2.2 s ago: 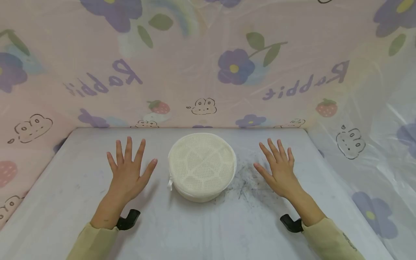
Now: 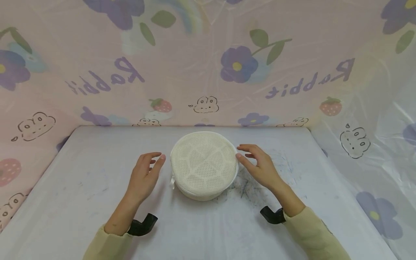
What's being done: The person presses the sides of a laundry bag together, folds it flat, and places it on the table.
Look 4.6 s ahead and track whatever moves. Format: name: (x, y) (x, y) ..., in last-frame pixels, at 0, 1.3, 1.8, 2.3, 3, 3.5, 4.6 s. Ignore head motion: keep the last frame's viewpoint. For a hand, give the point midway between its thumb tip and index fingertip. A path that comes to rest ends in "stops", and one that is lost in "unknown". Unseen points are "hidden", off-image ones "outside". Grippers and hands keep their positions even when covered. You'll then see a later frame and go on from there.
left hand: (164, 156) (184, 167) (188, 169) (189, 165) (188, 163) (186, 160) (184, 159)
right hand: (240, 153) (228, 150) (226, 149) (226, 151) (227, 155) (227, 158) (226, 164)

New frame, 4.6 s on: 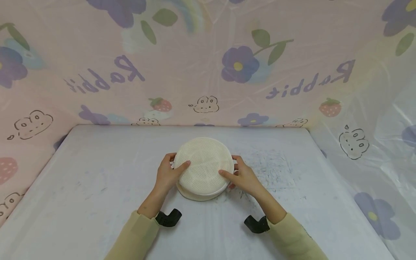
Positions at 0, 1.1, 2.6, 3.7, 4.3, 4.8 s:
right hand: (226, 164) (223, 154) (215, 162) (216, 169) unknown

